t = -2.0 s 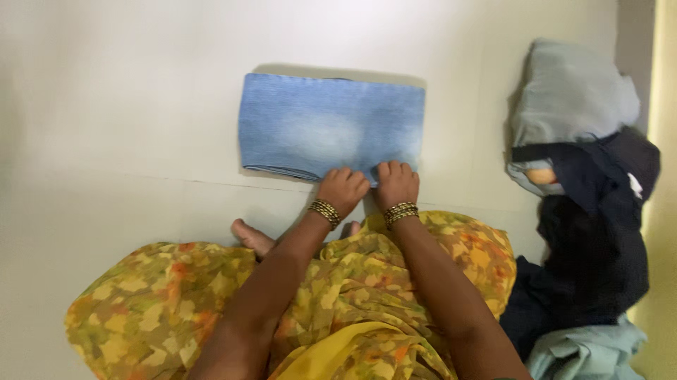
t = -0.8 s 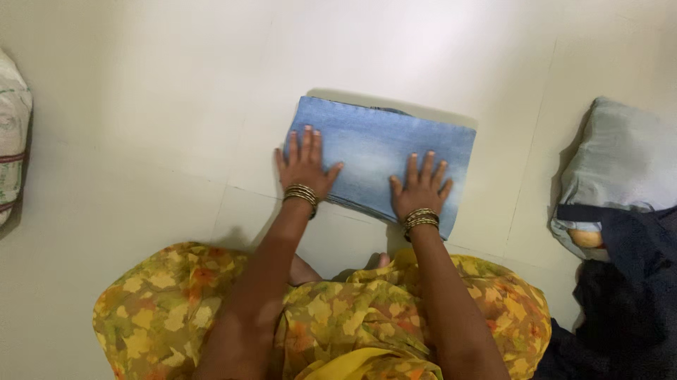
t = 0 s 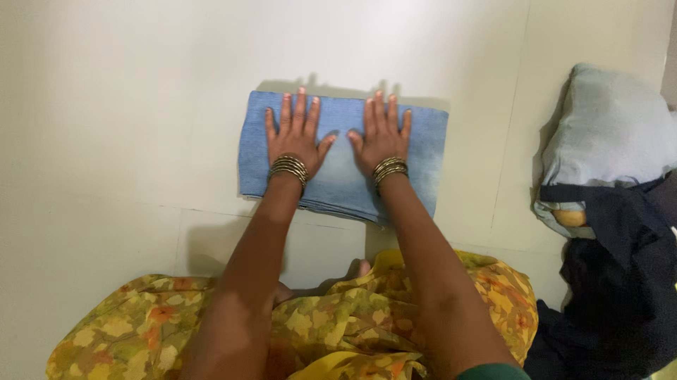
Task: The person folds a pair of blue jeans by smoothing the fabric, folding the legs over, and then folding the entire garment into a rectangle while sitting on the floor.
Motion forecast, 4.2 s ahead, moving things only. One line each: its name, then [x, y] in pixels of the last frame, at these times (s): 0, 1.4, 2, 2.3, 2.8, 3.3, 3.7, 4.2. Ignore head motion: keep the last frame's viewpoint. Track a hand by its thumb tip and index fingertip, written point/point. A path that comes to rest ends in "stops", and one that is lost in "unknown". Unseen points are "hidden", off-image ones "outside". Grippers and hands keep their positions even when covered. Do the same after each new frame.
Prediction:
folded blue jeans: [342, 155] [342, 155] [362, 164] [365, 170] [376, 171] [376, 173] [397, 215] [394, 202]
left hand: [334, 134]/[315, 97] [312, 166]/[279, 138] [292, 187]/[257, 174] [302, 202]/[280, 202] [310, 207]/[301, 187] [315, 211]/[303, 189] [304, 231]/[307, 219] [280, 161]/[298, 166]
right hand: [352, 131]/[372, 99] [412, 181]/[432, 157] [437, 204]/[449, 205] [461, 204]/[449, 207] [454, 208]/[449, 212] [452, 203]/[441, 205] [487, 226]/[485, 223] [513, 188]/[494, 180]

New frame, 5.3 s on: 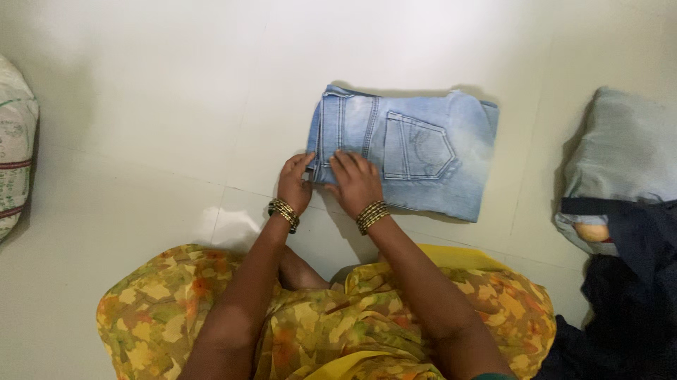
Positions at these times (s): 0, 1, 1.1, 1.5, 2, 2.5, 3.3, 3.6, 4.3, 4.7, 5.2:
folded blue jeans: [405, 152] [397, 146] [397, 147] [398, 146] [395, 144] [390, 147] [404, 148] stops
left hand: [306, 182]/[313, 154] [313, 169]/[307, 164] [313, 171]/[308, 167] [309, 177]/[308, 174] [328, 148]/[317, 133] [306, 159]/[299, 134] [374, 138]/[363, 102] stops
right hand: [328, 189]/[335, 160] [353, 160]/[354, 145] [376, 147]/[376, 138] [330, 175]/[326, 154] [329, 176]/[329, 159] [426, 153]/[451, 133] [495, 111]/[494, 102] [477, 116]/[471, 102] [489, 97]/[487, 103] [482, 89]/[479, 86] [465, 108]/[466, 98]

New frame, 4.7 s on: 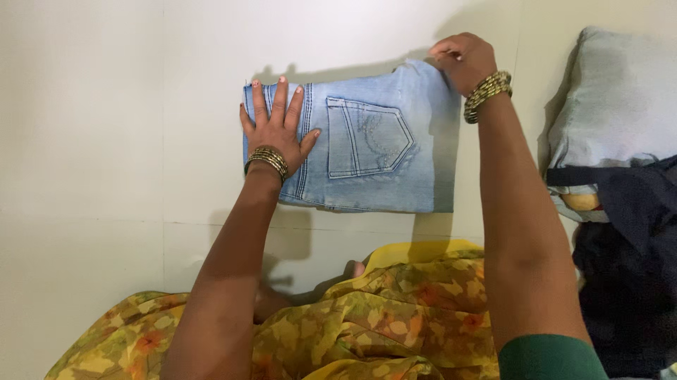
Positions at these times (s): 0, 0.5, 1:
right hand: [435, 58]/[431, 55] [418, 82]/[420, 69] [421, 69]/[435, 59]

